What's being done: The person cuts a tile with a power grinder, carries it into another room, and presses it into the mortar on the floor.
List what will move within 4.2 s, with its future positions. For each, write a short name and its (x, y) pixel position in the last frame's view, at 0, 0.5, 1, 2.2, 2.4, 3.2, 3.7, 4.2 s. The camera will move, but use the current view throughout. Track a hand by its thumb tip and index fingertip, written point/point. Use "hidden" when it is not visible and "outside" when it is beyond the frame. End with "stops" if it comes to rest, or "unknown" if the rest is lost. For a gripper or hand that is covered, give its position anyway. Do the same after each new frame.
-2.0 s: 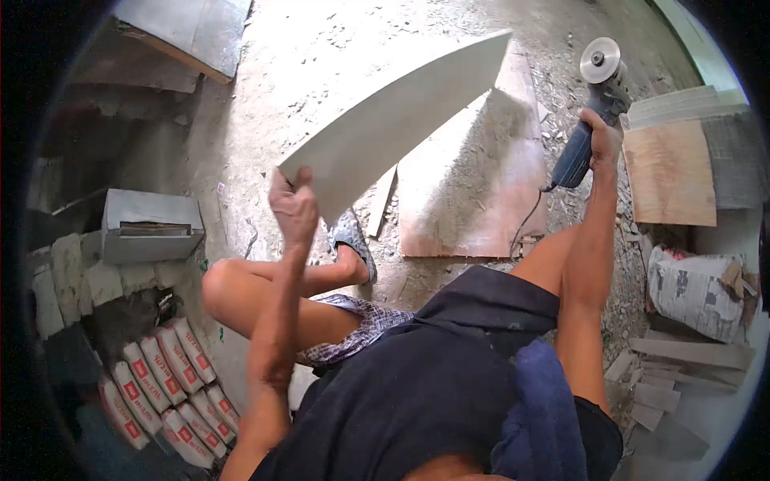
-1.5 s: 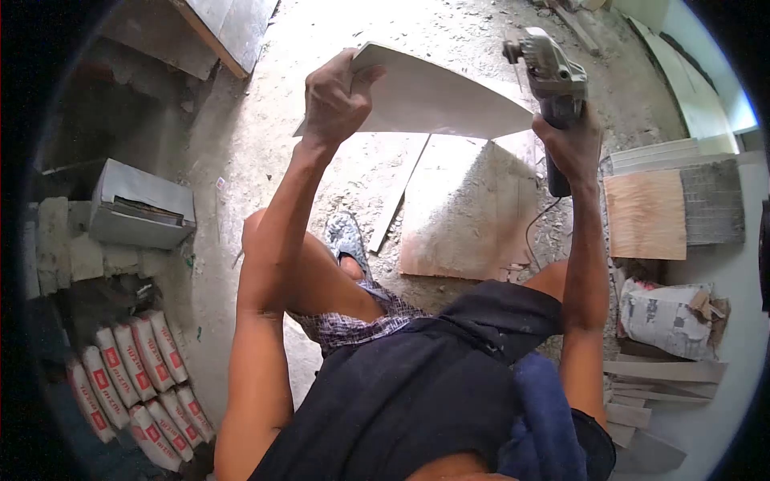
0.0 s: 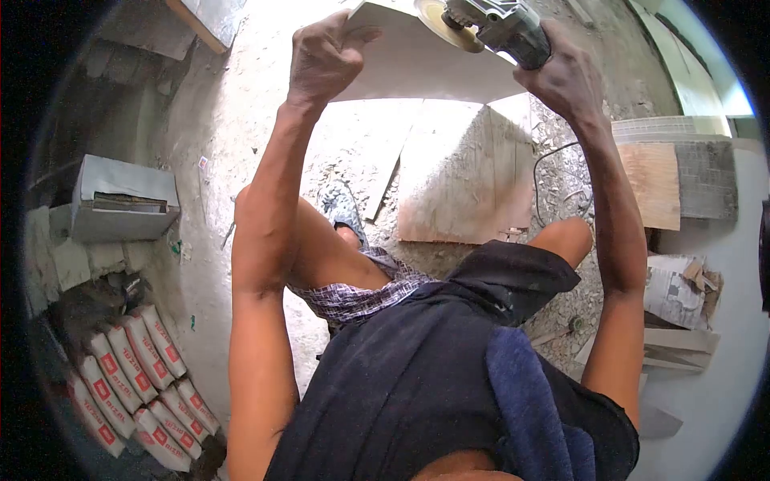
blue corded angle grinder: (520, 36) (530, 52) (541, 64) (563, 88) (567, 91) (575, 101) (576, 103) (568, 120)
left hand: (368, 32)/(373, 24) (353, 35)/(368, 23) (335, 41)/(359, 23) (337, 29)/(333, 27) (325, 33)/(320, 32) (324, 34)/(321, 27) (317, 38)/(314, 31) (330, 33)/(321, 32)
right hand: (524, 64)/(534, 30) (538, 82)/(549, 57) (550, 86)/(556, 68) (570, 105)/(573, 90) (573, 108)/(577, 94) (578, 118)/(586, 105) (580, 124)/(589, 117) (569, 138)/(580, 124)

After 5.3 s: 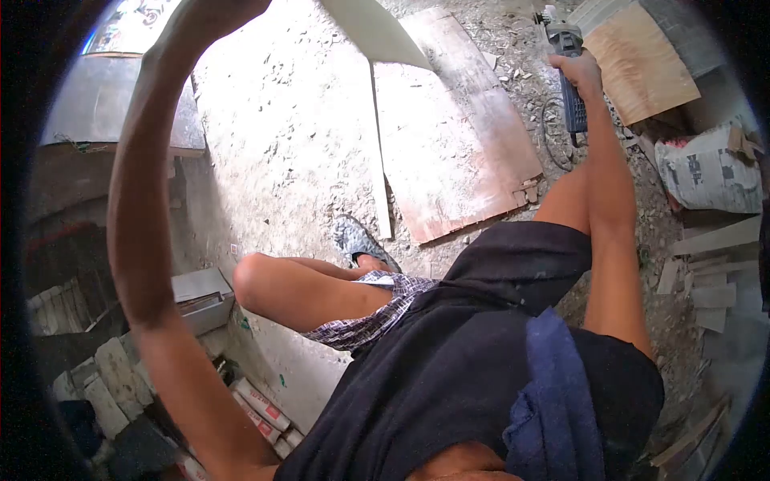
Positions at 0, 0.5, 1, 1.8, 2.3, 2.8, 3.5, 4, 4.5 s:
large cream ceramic tile: (371, 24) hidden hidden (233, 120) (216, 164) (224, 156) (226, 156) (227, 155) (241, 150)
blue corded angle grinder: (569, 72) hidden hidden outside (200, 59) (194, 58) (229, 52) (276, 41) (329, 38)

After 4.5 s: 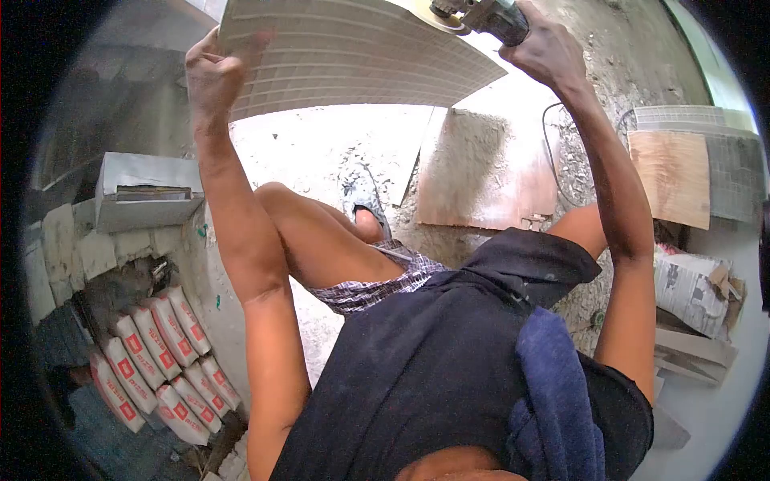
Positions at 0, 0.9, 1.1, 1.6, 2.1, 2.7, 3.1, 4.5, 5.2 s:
large cream ceramic tile: (351, 55) (353, 56) (350, 53) (342, 54) (339, 56) (345, 54) (366, 44) (373, 38) (385, 37)
blue corded angle grinder: (503, 20) (539, 59) (544, 66) (549, 76) (553, 85) (577, 114) (634, 151) (621, 291) (611, 292)
left hand: (260, 33)/(259, 24) (249, 36)/(244, 27) (250, 35)/(242, 27) (240, 43)/(232, 34) (238, 44)/(230, 35) (235, 46)/(225, 39) (241, 21)/(232, 16) outside outside
right hand: (515, 49)/(517, 19) (544, 76)/(544, 59) (546, 83)/(548, 64) (551, 92)/(556, 79) (556, 102)/(559, 83) (564, 117)/(578, 108) (640, 125)/(625, 122) (616, 275)/(605, 272) (600, 281)/(591, 280)

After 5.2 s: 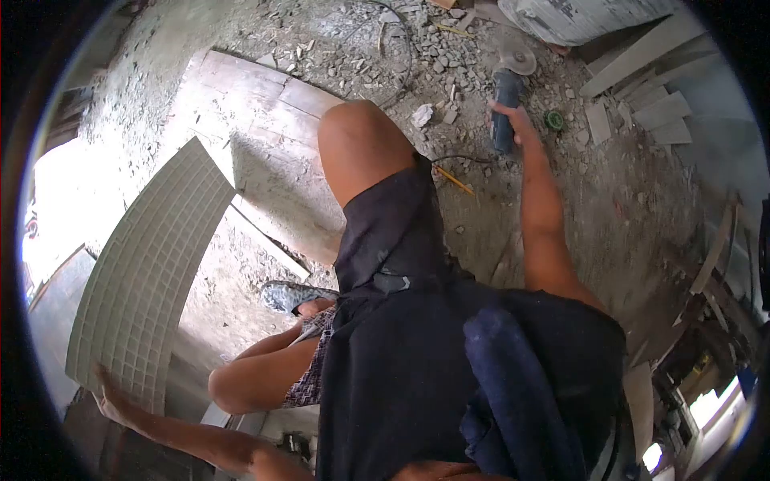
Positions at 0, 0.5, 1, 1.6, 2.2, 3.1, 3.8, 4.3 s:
large cream ceramic tile: (144, 274) (127, 282) (90, 358) (159, 351) (94, 316) hidden hidden hidden
blue corded angle grinder: (508, 99) (465, 129) (465, 129) (465, 129) (465, 129) hidden hidden hidden
left hand: (97, 363)/(93, 368) (87, 351)/(90, 360) (74, 360)/(63, 335) (172, 415)/(148, 398) (168, 475)/(161, 457) (70, 358)/(73, 351) unknown
right hand: (498, 97)/(496, 105) (474, 63)/(487, 61) (79, 205)/(123, 228) (176, 308)/(190, 318) (88, 366)/(115, 328) unknown

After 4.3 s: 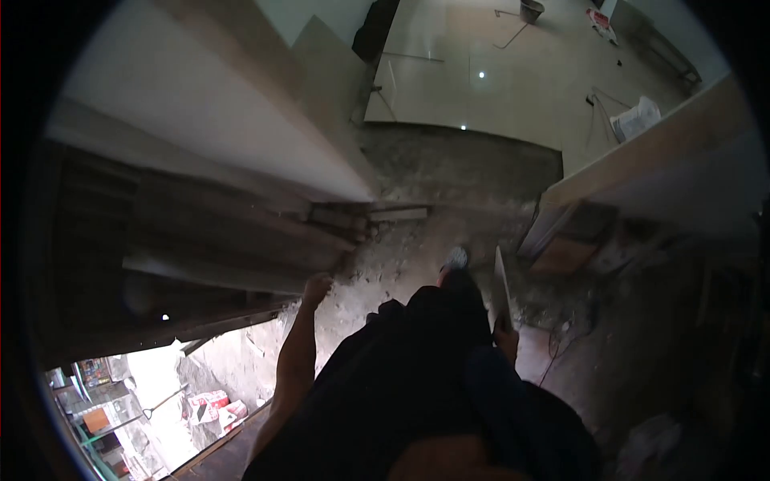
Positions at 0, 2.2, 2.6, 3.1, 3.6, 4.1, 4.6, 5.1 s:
large cream ceramic tile: (500, 289) (538, 12) outside outside outside outside outside outside
left hand: (328, 278)/(329, 277) outside outside outside outside outside outside outside
right hand: (497, 317)/(500, 329) (554, 20)/(548, 19) outside outside outside outside outside outside

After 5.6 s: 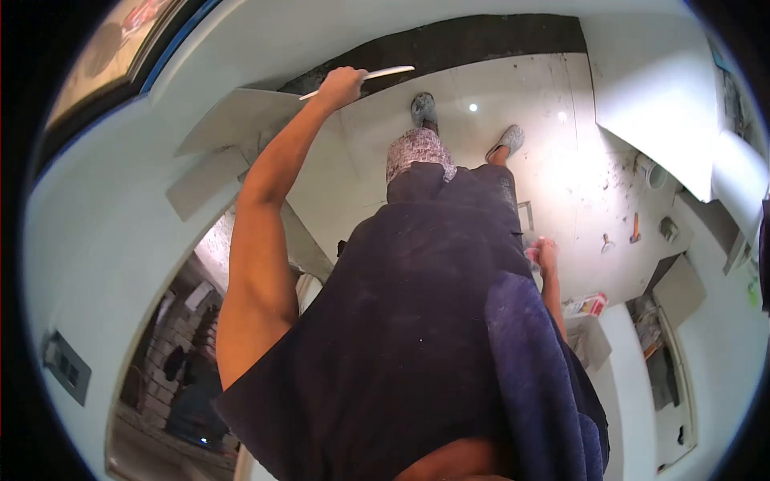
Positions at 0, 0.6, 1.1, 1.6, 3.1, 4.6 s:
large cream ceramic tile: (365, 78) (351, 62) (351, 45) (360, 44) hidden hidden
left hand: (357, 85)/(363, 79) (343, 64)/(346, 59) (344, 40)/(342, 24) (350, 49)/(338, 22) (619, 253)/(623, 254) (682, 249)/(683, 246)
right hand: (539, 237)/(536, 237) (519, 259)/(514, 261) (511, 258)/(507, 260) (516, 254)/(511, 256) (649, 290)/(635, 272) (711, 301)/(701, 287)

